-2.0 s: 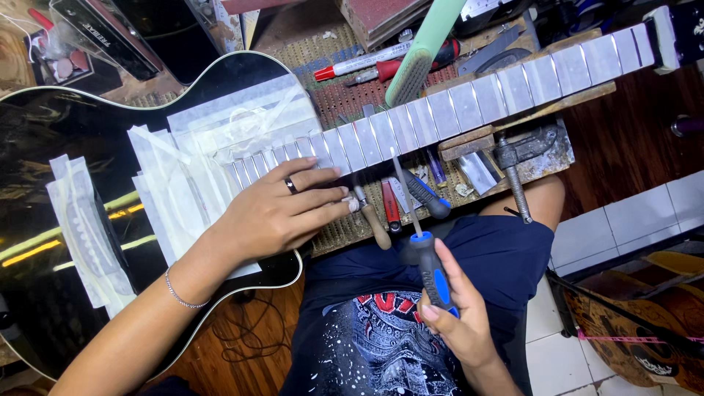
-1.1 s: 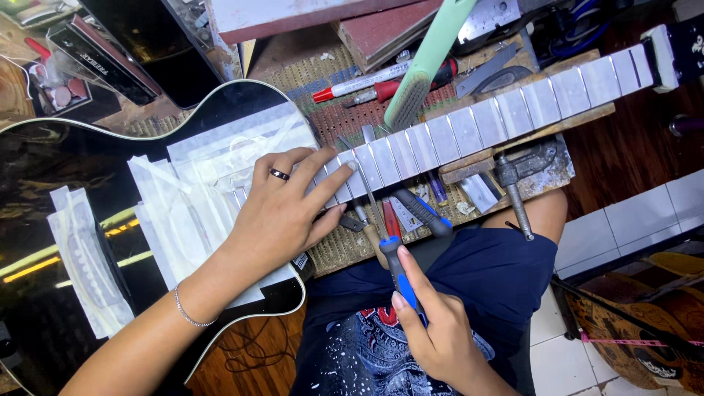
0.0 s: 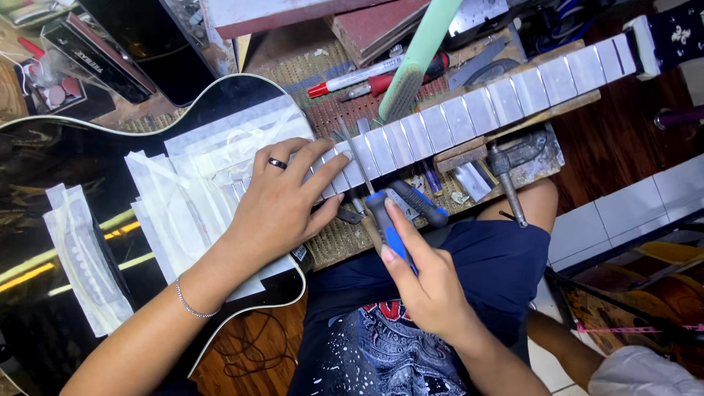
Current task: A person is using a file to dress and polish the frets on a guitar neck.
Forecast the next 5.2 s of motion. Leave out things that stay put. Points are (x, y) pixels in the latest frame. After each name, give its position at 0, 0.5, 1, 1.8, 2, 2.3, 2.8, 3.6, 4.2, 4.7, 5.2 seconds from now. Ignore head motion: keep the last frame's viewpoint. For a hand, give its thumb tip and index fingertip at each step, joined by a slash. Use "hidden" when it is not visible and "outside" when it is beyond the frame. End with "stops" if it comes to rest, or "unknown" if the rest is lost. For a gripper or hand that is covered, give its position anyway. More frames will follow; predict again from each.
fret file with blue and grey handle: (377, 202) (376, 214) (386, 236) (382, 231) (381, 232) (381, 231) (370, 209) (378, 219) (390, 248) (383, 233) (401, 246)
left hand: (340, 194)/(344, 158) (340, 196)/(342, 156) (337, 195)/(343, 160) (339, 195)/(342, 161) (339, 194)/(340, 156) (339, 194)/(340, 157) (338, 193)/(338, 155) (337, 196)/(342, 163) (336, 192)/(346, 172) (336, 193)/(345, 170) (337, 194)/(350, 177)
right hand: (389, 253)/(388, 204) (379, 261)/(381, 220) (393, 287)/(396, 243) (388, 276)/(380, 243) (386, 281)/(379, 243) (388, 281)/(379, 243) (377, 257)/(368, 220) (384, 267)/(382, 227) (397, 298)/(400, 257) (388, 284)/(392, 239) (415, 295)/(415, 248)

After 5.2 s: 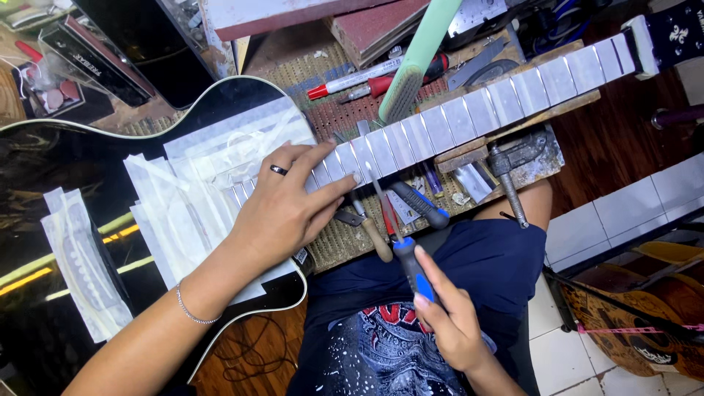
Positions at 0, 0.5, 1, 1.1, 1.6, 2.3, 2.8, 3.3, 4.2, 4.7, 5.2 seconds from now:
fret file with blue and grey handle: (404, 247) (395, 229) (394, 228) (400, 246) (397, 245) (385, 218) (400, 254) (393, 247) (384, 221) (387, 228) (394, 233)
right hand: (418, 296)/(417, 250) (414, 277)/(409, 228) (412, 276)/(409, 227) (418, 293)/(415, 245) (412, 295)/(411, 245) (397, 269)/(396, 221) (407, 305)/(408, 260) (399, 296)/(402, 253) (400, 265)/(399, 217) (396, 277)/(397, 231) (401, 283)/(404, 239)

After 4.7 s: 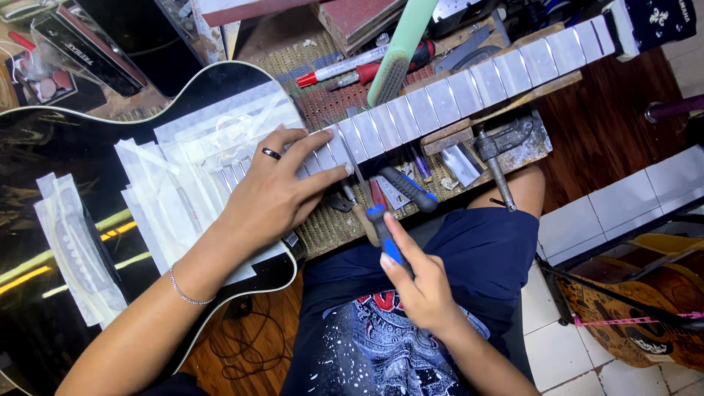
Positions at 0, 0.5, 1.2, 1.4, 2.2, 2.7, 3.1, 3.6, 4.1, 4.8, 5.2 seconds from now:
fret file with blue and grey handle: (376, 213) (383, 216) (386, 236) (379, 220) (385, 241) (383, 240) (393, 232) (393, 220) (383, 222) (381, 204) (382, 225)
right hand: (386, 260)/(387, 217) (390, 266)/(393, 222) (394, 282)/(396, 243) (386, 267)/(389, 225) (393, 288)/(395, 249) (391, 287)/(393, 247) (411, 275)/(408, 231) (419, 258)/(406, 216) (404, 259)/(394, 218) (409, 242)/(396, 199) (396, 267)/(393, 225)

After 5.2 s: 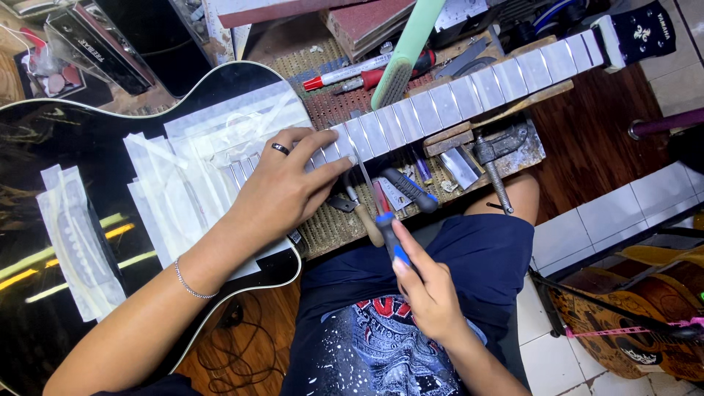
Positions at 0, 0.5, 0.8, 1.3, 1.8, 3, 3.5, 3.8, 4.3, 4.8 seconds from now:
fret file with blue and grey handle: (385, 221) (377, 200) (375, 196) (385, 210) (379, 183) (382, 223) (420, 248) (410, 258) (404, 235) (388, 229)
left hand: (335, 176)/(349, 160) (334, 174)/(347, 155) (334, 172)/(345, 154) (335, 174)/(342, 146) (335, 174)/(335, 134) (334, 177)/(337, 142) (335, 175)/(339, 131) (341, 203)/(363, 174) (330, 178)/(345, 155) (322, 184)/(349, 161)
right hand: (399, 262)/(395, 222) (392, 242)/(388, 199) (390, 240)/(384, 197) (409, 249)/(400, 206) (389, 233)/(393, 188) (389, 268)/(388, 233) (429, 302)/(438, 256) (426, 302)/(424, 259) (429, 276)/(418, 234) (404, 273)/(398, 233)

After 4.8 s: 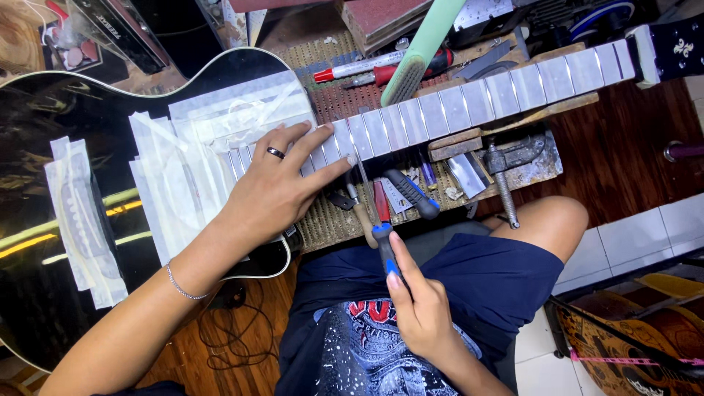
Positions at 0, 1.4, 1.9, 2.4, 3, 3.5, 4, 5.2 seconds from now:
fret file with blue and grey handle: (383, 232) (382, 215) (380, 218) (383, 220) (398, 216) (407, 224) (391, 217) (398, 232)
left hand: (320, 179)/(347, 159) (324, 177)/(349, 159) (323, 178)/(346, 161) (322, 181)/(348, 160) (325, 174)/(344, 149) (337, 182)/(354, 170) (336, 171)/(359, 147) (338, 169)/(358, 144)
right hand: (394, 279)/(393, 237) (398, 258)/(397, 219) (394, 265)/(394, 221) (399, 265)/(400, 223) (423, 254)/(415, 216) (415, 277)/(422, 228) (396, 267)/(402, 219) (404, 284)/(408, 236)

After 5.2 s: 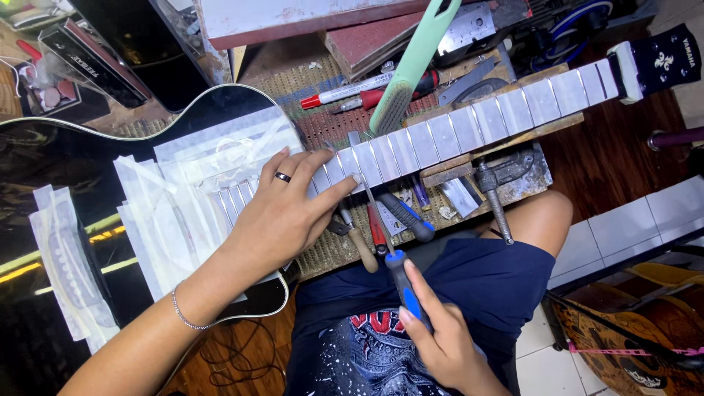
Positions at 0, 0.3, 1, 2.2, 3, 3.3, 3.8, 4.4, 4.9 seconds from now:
fret file with blue and grey handle: (395, 260) (391, 233) (396, 255) (394, 259) (399, 254) (392, 234) (398, 236) (398, 266) (397, 268)
left hand: (332, 203)/(351, 179) (332, 200)/(352, 177) (334, 200)/(353, 176) (331, 210)/(355, 187) stops
right hand: (404, 313)/(405, 263) (405, 283)/(405, 231) (406, 307)/(407, 258) (408, 305)/(406, 264) (423, 296)/(413, 255) (413, 274)/(405, 234) (424, 276)/(412, 237) (419, 311)/(413, 270) (415, 313)/(408, 273)

